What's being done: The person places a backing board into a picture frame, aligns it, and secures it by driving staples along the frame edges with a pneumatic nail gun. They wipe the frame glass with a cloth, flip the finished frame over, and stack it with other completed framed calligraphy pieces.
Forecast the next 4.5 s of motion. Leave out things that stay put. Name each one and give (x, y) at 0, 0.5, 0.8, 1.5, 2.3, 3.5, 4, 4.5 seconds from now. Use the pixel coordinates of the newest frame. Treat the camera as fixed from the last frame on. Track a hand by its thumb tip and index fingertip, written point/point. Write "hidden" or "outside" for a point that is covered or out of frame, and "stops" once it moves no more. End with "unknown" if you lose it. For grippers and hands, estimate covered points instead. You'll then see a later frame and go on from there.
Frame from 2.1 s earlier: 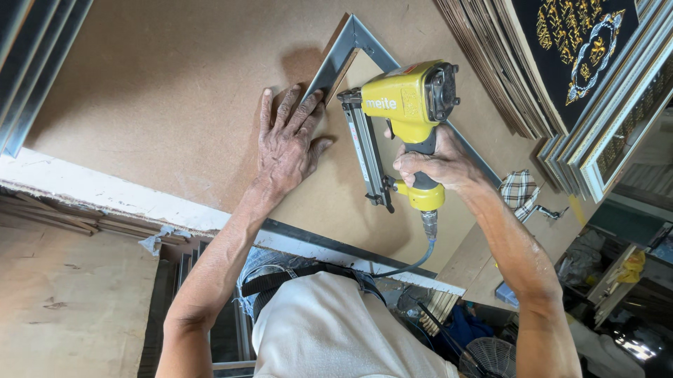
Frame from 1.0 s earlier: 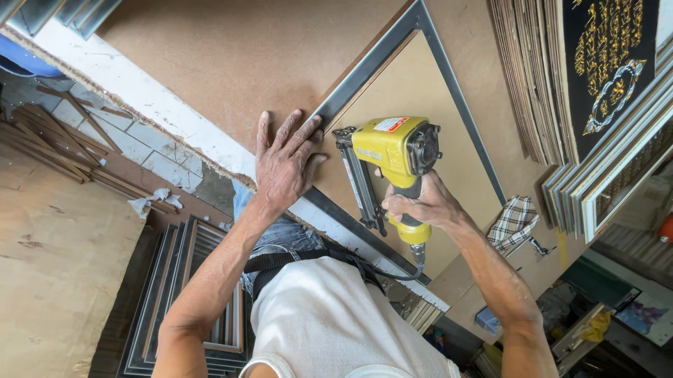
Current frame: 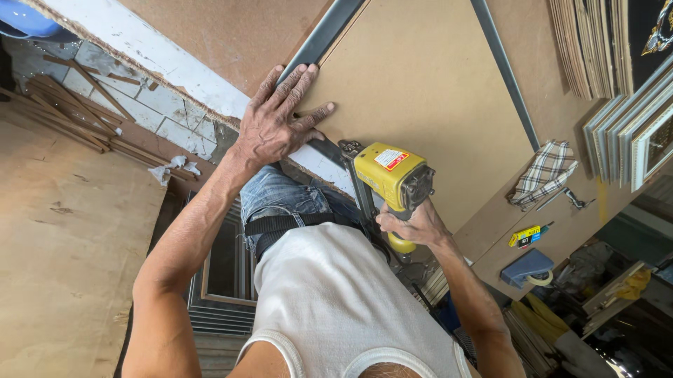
yellow pneumatic nail gun: (391, 191) (398, 202) (427, 235) (435, 251) (461, 271) (534, 257) stops
white calligraphy picture frame with backing board: (405, 100) (410, 107) (400, 115) (392, 126) (387, 131) (411, 111) (501, 171) (466, 107)
left hand: (319, 139)/(335, 105) (315, 134)/(325, 103) (365, 177)/(382, 151) (364, 187)/(385, 168) (405, 214)/(423, 205) (400, 60)/(407, 5) unknown
right hand: (381, 218)/(383, 210) (387, 228)/(390, 223) (404, 252)/(407, 248) (405, 269)/(407, 256) (423, 282)/(424, 262) (462, 188)/(467, 184) (528, 269)/(523, 258) (440, 245)/(437, 247)

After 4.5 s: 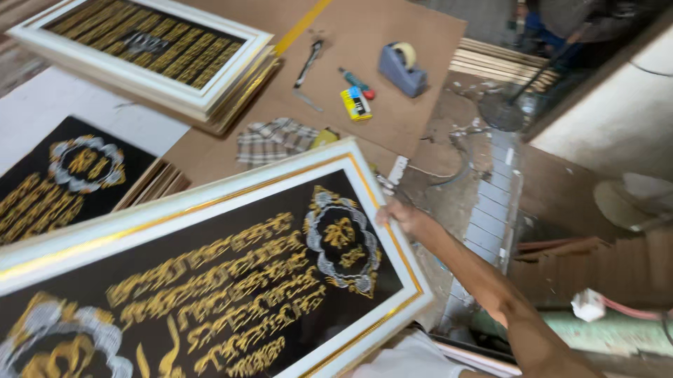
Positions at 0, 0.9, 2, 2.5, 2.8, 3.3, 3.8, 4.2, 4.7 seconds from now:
white calligraphy picture frame with backing board: (200, 294) (168, 49) (155, 57) (155, 57) (155, 57) (155, 57) hidden hidden hidden
empty picture frame with glass: hidden hidden hidden hidden hidden outside outside (199, 361) (206, 347)
plaid cloth: (273, 141) (273, 141) (273, 141) (273, 141) (273, 141) (273, 141) (273, 141) (273, 141) (245, 163)
left hand: (157, 369)/(140, 364) (190, 106)/(150, 102) outside unknown
right hand: (377, 211)/(380, 215) (236, 61)/(237, 59) (172, 153)/(171, 156) unknown

